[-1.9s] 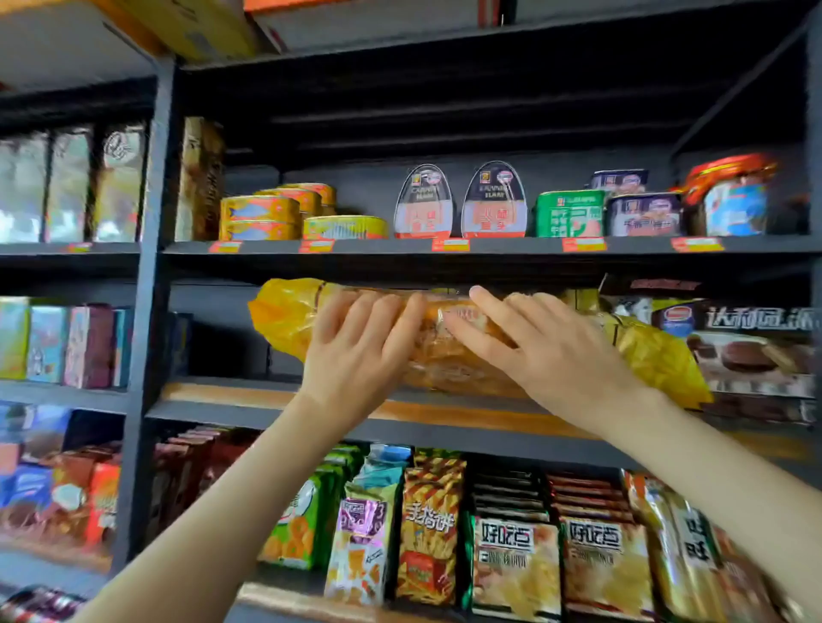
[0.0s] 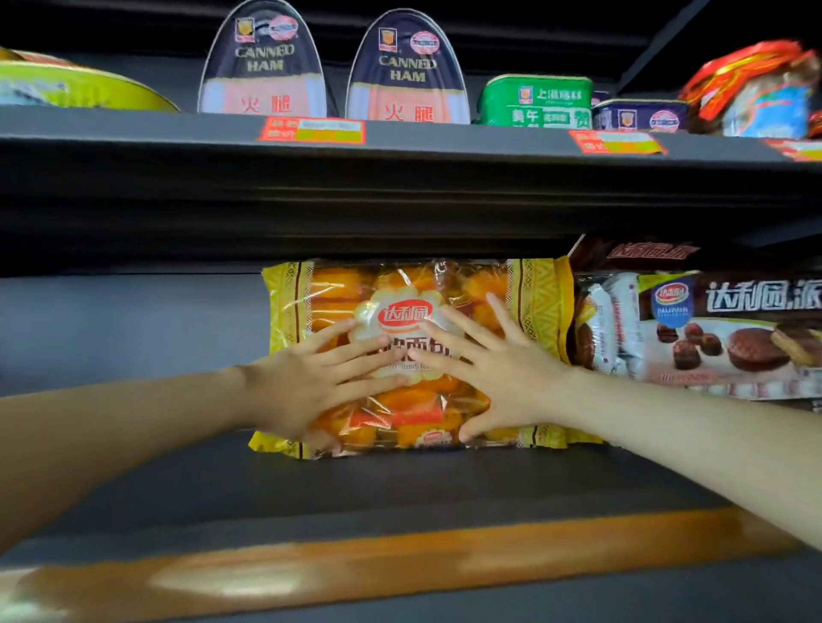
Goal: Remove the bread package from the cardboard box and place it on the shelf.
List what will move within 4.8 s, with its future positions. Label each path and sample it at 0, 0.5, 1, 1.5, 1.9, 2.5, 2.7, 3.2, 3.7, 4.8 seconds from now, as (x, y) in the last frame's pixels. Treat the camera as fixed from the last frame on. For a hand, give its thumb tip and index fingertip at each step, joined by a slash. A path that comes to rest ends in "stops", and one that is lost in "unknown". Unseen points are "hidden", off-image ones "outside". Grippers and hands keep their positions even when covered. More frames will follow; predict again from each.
yellow soft bread package: hidden (417, 358) (425, 360) (434, 355) (454, 354) stops

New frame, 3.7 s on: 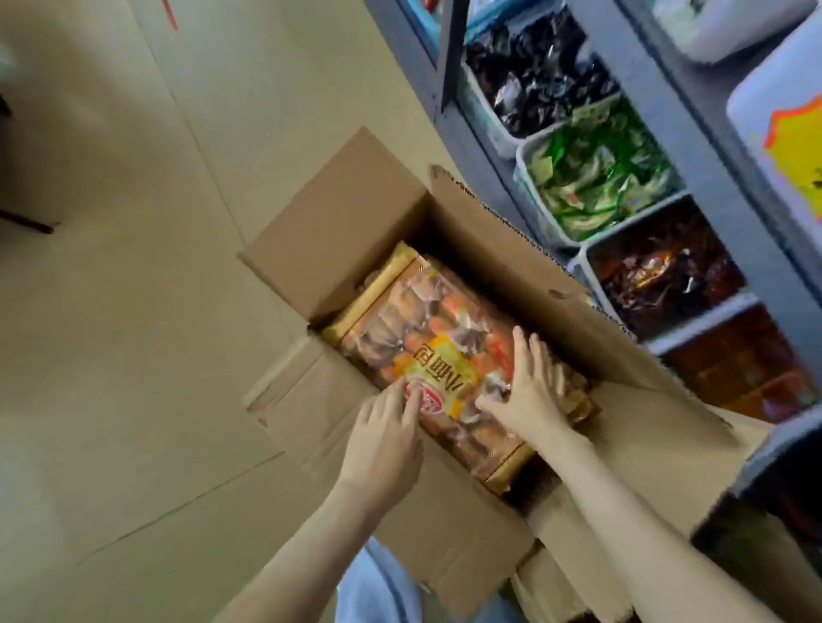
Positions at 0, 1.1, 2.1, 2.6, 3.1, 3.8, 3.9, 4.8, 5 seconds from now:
gold mini bread package: (447, 369) (450, 388) hidden hidden hidden hidden hidden hidden hidden
left hand: (411, 478)/(409, 412) (443, 398)/(457, 366) unknown
right hand: (474, 399)/(522, 326) (520, 448)/(550, 387) unknown

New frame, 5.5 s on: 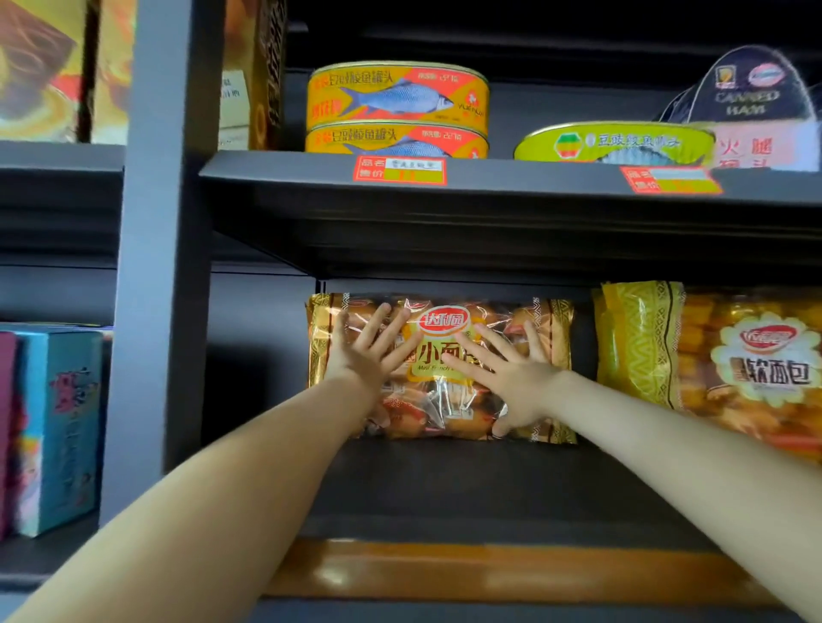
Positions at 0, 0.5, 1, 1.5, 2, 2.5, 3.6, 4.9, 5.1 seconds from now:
gold mini bread package: (441, 369) (453, 375) (395, 479) stops
left hand: (402, 414)/(418, 324) (425, 385)/(405, 330) unknown
right hand: (493, 429)/(447, 349) (441, 394)/(428, 347) unknown

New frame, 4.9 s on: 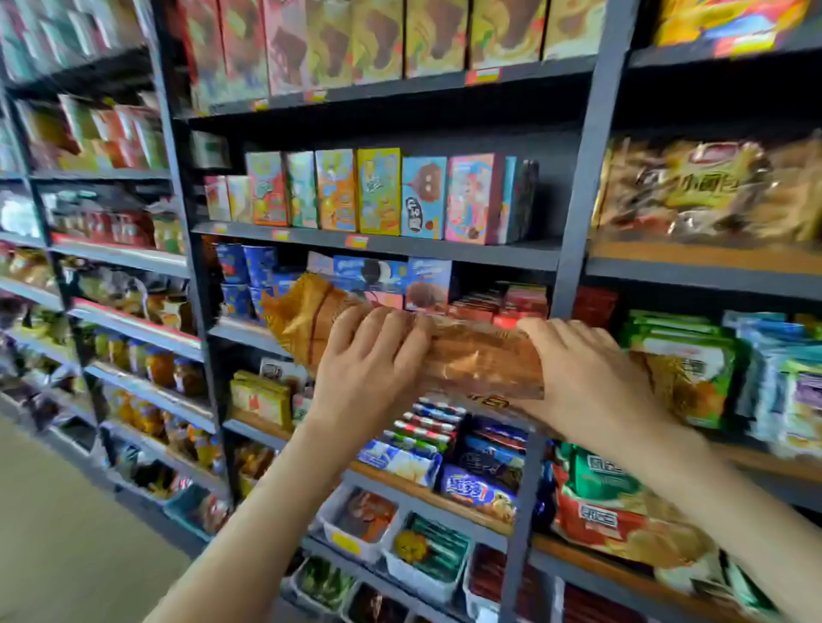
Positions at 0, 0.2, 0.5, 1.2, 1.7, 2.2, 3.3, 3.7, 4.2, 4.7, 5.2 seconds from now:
gold mini bread package: (469, 353) (645, 308) outside outside (798, 176) (744, 181) (640, 246) stops
left hand: (421, 348)/(411, 311) (539, 298)/(556, 247) outside (810, 152)/outside (743, 155)/(728, 116) (686, 235)/(740, 149) (700, 261)/(684, 236) (434, 525)/(421, 501) outside outside outside
right hand: (495, 393)/(507, 318) (677, 375)/(702, 285) outside outside (810, 229)/(811, 128) (768, 218)/(752, 141) (700, 258)/(681, 239) (474, 483)/(458, 470) outside/(292, 616) outside outside

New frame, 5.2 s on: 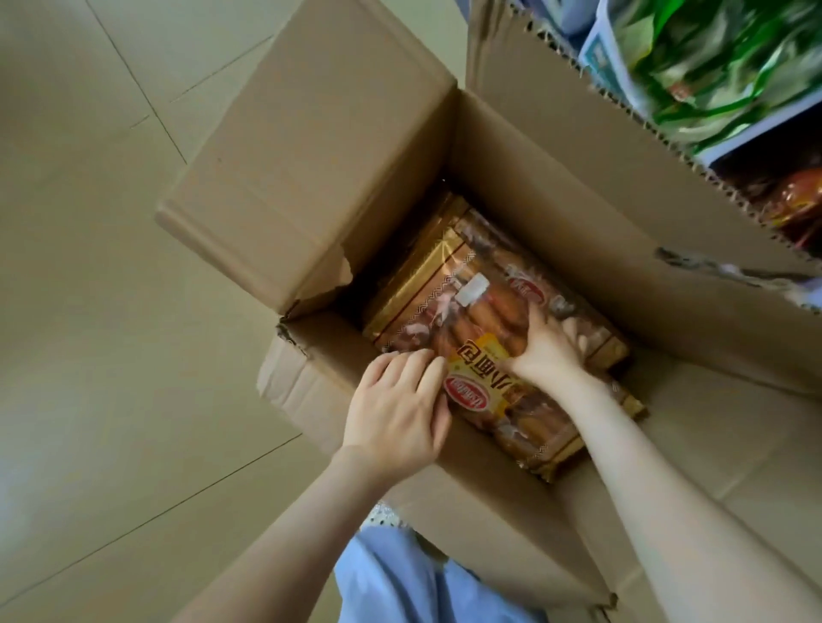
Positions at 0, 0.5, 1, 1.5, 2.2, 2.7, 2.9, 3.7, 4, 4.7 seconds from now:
gold mini bread package: (495, 366) (510, 392) (798, 589) hidden hidden hidden hidden hidden hidden hidden
left hand: (442, 397)/(435, 367) (471, 393)/(516, 316) outside/(565, 490) unknown
right hand: (493, 352)/(540, 290) (501, 402)/(519, 349) unknown

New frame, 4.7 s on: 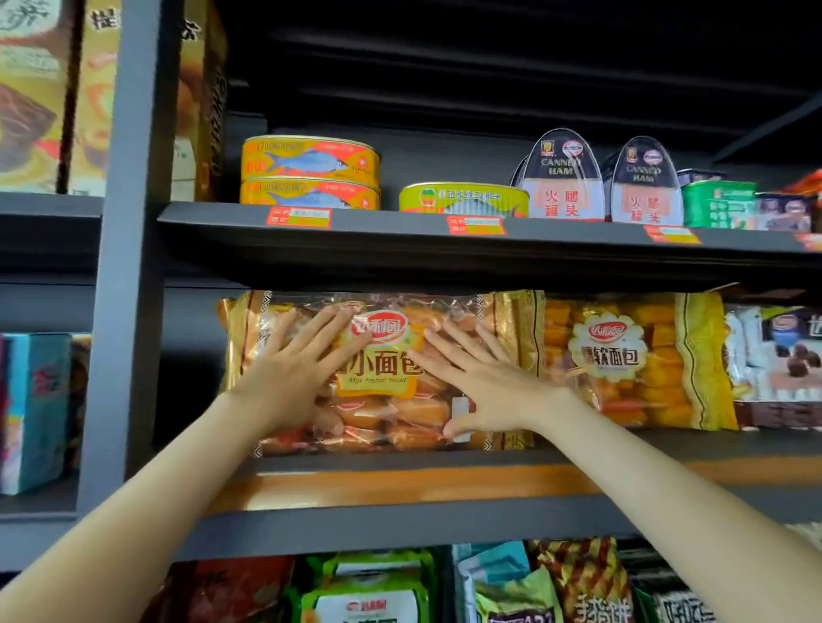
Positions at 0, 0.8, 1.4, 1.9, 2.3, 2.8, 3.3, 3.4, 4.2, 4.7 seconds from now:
gold mini bread package: (379, 372) (268, 520) stops
right hand: (437, 429)/(411, 343) outside unknown

